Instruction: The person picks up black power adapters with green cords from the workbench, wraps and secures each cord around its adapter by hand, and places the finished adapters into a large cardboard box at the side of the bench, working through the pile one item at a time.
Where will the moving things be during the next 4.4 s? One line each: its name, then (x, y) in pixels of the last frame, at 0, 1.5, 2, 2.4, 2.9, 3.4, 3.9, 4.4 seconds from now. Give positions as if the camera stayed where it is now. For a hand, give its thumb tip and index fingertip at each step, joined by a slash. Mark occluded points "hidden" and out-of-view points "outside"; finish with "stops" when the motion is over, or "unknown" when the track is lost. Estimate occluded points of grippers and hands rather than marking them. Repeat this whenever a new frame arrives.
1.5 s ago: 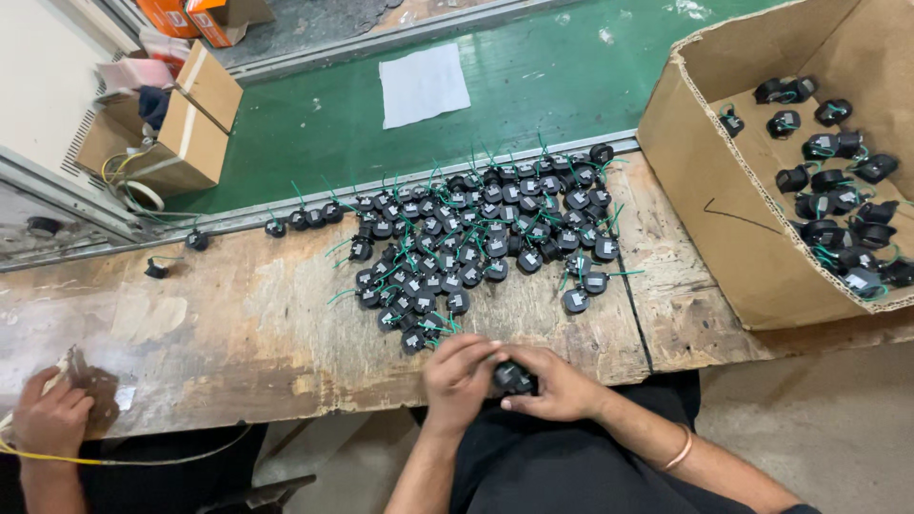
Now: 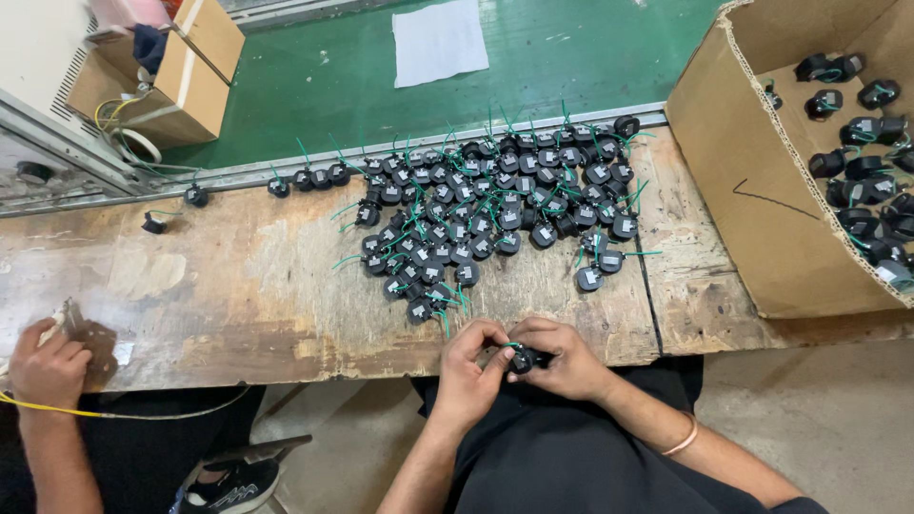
black adapter with green cord: (420, 310) (520, 354) (519, 364) (550, 345) (550, 341) (546, 357) (547, 359) (569, 318)
black adapter with green cord: (416, 291) (416, 291) (416, 291) (423, 306) (433, 327) (517, 356) (512, 360) (545, 306)
left hand: (510, 350)/(501, 343) (509, 334)/(516, 326) (514, 357)/(496, 349) (438, 312)/(441, 293) (432, 310)/(431, 301) (509, 356)/(508, 346) (465, 348)/(456, 339) (414, 305)/(413, 291)
right hand: (512, 379)/(507, 346) (511, 380)/(505, 338) (511, 391)/(502, 354) (517, 368)/(528, 348) (514, 362)/(507, 319) (516, 378)/(510, 342) (517, 380)/(510, 347) (548, 332)/(530, 298)

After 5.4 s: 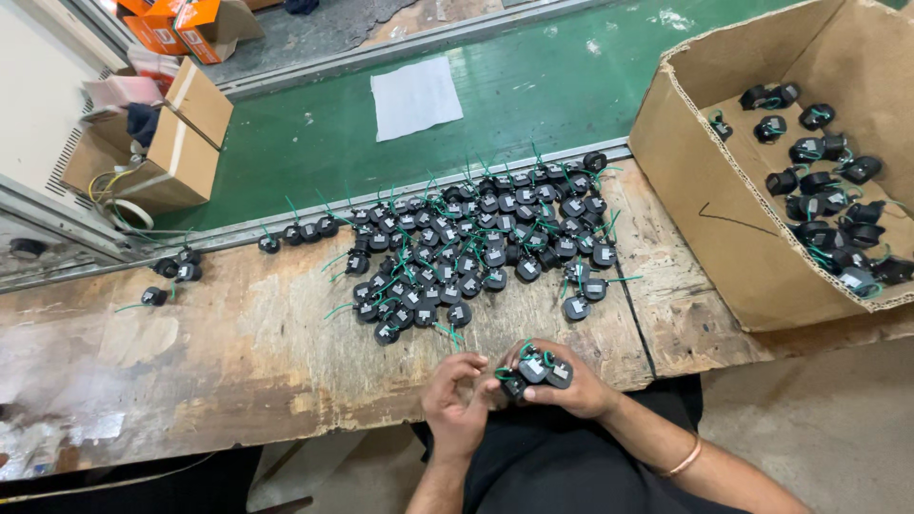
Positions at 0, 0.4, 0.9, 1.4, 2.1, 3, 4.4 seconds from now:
black adapter with green cord: (558, 373) (853, 214) hidden hidden hidden hidden hidden
black adapter with green cord: (533, 367) (832, 201) hidden hidden hidden hidden hidden
black adapter with green cord: (424, 316) (424, 316) (424, 316) (426, 359) (520, 395) (533, 383) hidden
black adapter with green cord: (458, 314) (458, 314) (458, 314) (458, 314) (458, 314) (446, 345) (529, 372)
left hand: (488, 377)/(472, 374) (437, 354)/(433, 322) (430, 346)/(438, 330) (421, 350)/(416, 341) (509, 376)/(490, 377) (463, 341)/(446, 328) (408, 339)/(390, 330)
right hand: (530, 396)/(518, 368) (775, 255)/(800, 225) (796, 222)/(823, 208) (514, 395)/(498, 349) (513, 416)/(506, 386) (519, 395)/(505, 378) (519, 391)/(508, 363)

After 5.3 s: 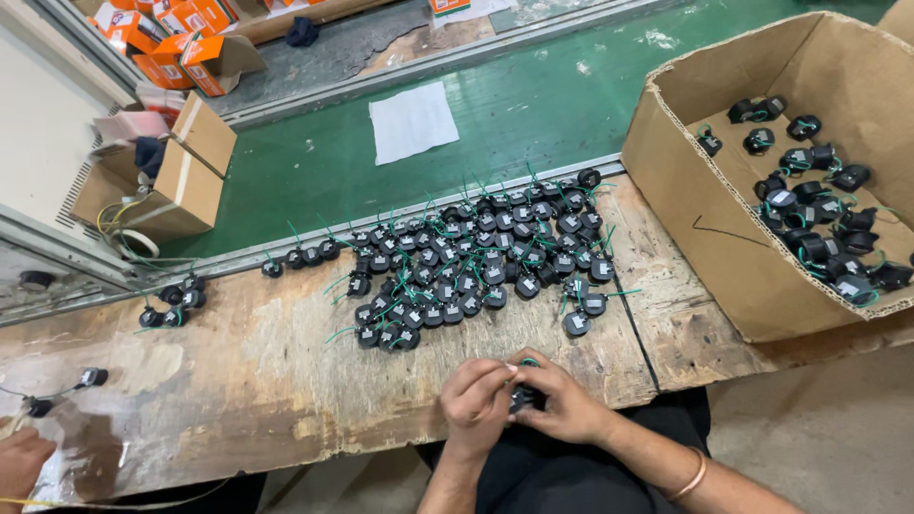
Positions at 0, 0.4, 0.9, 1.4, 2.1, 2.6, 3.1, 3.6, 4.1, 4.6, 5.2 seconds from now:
black adapter with green cord: (520, 395) (517, 401) (548, 400) (549, 402) (551, 391) (552, 395) (541, 408) (559, 387) (557, 376) (558, 371) (568, 368)
black adapter with green cord: (390, 338) (390, 338) (390, 338) (402, 372) (525, 387) (528, 387) (517, 406) (530, 390) (535, 364) (539, 356) (549, 356)
black adapter with green cord: (367, 337) (367, 337) (367, 337) (367, 337) (367, 337) (367, 337) (367, 337) (367, 337) (378, 365) (417, 373) (529, 387)
left hand: (510, 374)/(507, 370) (516, 404)/(499, 396) (399, 357)/(387, 343) (394, 366)/(386, 350) (527, 367)/(505, 342) (520, 395)/(510, 388) (512, 392)/(503, 393) (409, 389)/(392, 362) (389, 347)/(363, 347) (404, 373)/(388, 365) (516, 401)/(513, 383)
right hand: (513, 415)/(504, 379) (516, 420)/(507, 390) (517, 420)/(533, 399) (518, 423)/(535, 402) (518, 412)/(510, 365) (522, 413)/(516, 376) (519, 426)/(512, 390) (534, 412)/(521, 371) (536, 395)/(516, 359) (536, 388)/(515, 354) (540, 388)/(525, 357)

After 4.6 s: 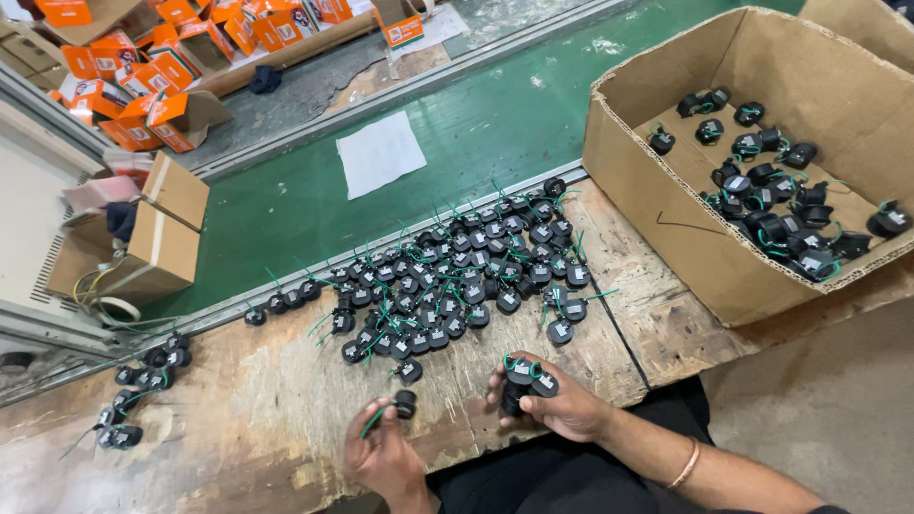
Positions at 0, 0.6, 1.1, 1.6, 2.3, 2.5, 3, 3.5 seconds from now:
black adapter with green cord: (544, 383) (555, 378) (559, 385) (563, 376) (558, 374) (557, 379) (560, 380) (552, 378)
black adapter with green cord: (521, 371) (532, 370) (536, 377) (542, 367) (538, 358) (538, 362) (540, 366) (532, 358)
black adapter with green cord: (406, 404) (517, 403) (522, 411) (523, 399) (509, 376) (508, 376) (511, 383) (504, 374)
black adapter with green cord: (410, 371) (410, 371) (410, 371) (428, 392) (520, 397) (516, 402) (523, 410) (513, 397)
left hand: (394, 405)/(376, 400) (508, 419)/(502, 401) (431, 396)/(423, 390) (411, 389)/(405, 381) (497, 394)/(500, 381) (504, 407)/(494, 398) (457, 401)/(445, 399) (423, 377)/(397, 358)
right hand: (524, 404)/(502, 371) (530, 402)/(512, 373) (535, 409)/(515, 381) (539, 396)/(517, 365) (534, 394)/(518, 354) (533, 402)/(518, 361) (536, 400)/(517, 359) (521, 394)/(510, 351)

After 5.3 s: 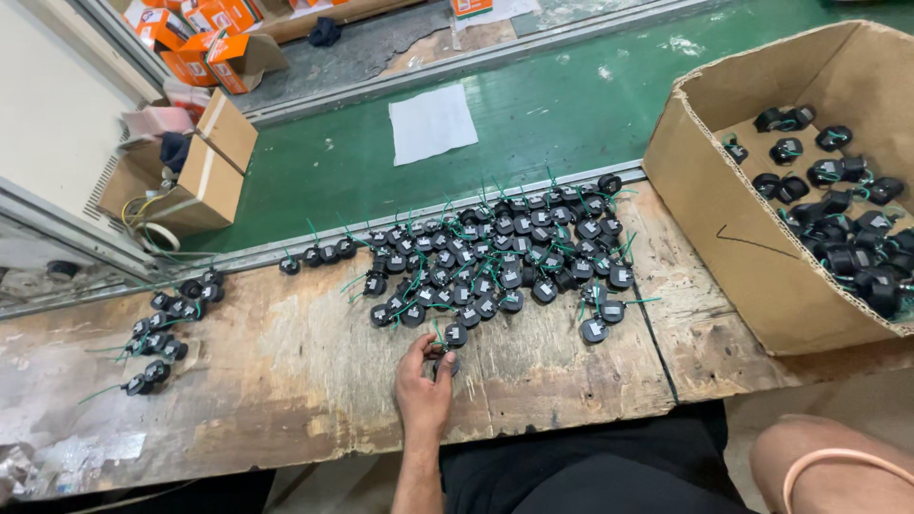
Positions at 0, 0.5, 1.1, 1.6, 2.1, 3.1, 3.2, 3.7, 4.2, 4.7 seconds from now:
black adapter with green cord: (444, 366) (440, 363) (463, 385) (542, 386) (539, 405) (544, 395) (539, 405) hidden hidden hidden
black adapter with green cord: (456, 336) (456, 336) (456, 336) (456, 336) (456, 336) (527, 385) (519, 401) (529, 404) hidden hidden
black adapter with green cord: (468, 316) (468, 316) (468, 316) (468, 316) (468, 316) (468, 316) (468, 316) (470, 317) (532, 394) (525, 399)
left hand: (452, 354)/(432, 333) (453, 352)/(433, 330) (466, 374)/(459, 367) (530, 393)/(528, 383) (432, 360)/(424, 341) (517, 396)/(505, 388) (517, 390)/(498, 391) (467, 324)/(444, 320) (518, 372)/(514, 361) (522, 385)/(504, 378)

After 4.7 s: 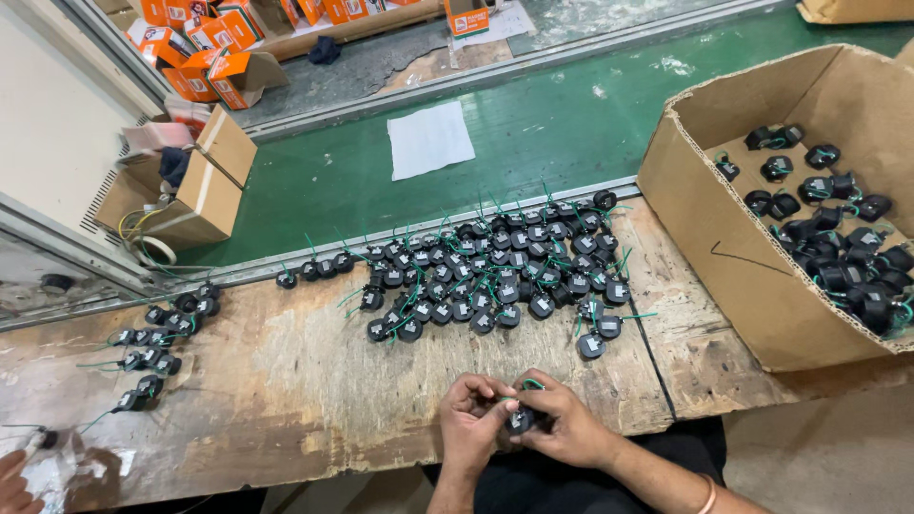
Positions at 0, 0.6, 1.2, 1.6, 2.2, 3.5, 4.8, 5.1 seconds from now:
black adapter with green cord: (520, 418) (557, 421) (572, 403) (564, 411) (571, 408) (589, 384) (578, 390) (587, 383)
black adapter with green cord: (441, 313) (458, 338) (476, 364) (535, 403) (544, 403) (569, 370) (558, 371) (569, 363)
black adapter with green cord: (461, 310) (461, 310) (461, 310) (461, 310) (461, 310) (557, 400) hidden hidden
black adapter with green cord: (483, 321) (483, 321) (483, 321) (483, 321) (483, 321) (483, 321) (542, 407) (546, 400)
left hand: (516, 404)/(498, 397) (473, 341)/(445, 308) (466, 355)/(466, 350) (525, 396)/(523, 385) (463, 342)/(443, 325) (540, 396)/(538, 387) (538, 386)/(534, 373) (531, 392)/(526, 384)
right hand: (517, 442)/(510, 407) (521, 441)/(544, 416) (529, 413)/(527, 372) (520, 427)/(518, 376) (535, 431)/(524, 401) (563, 379)/(539, 355) (547, 393)/(534, 347) (551, 391)/(545, 342)

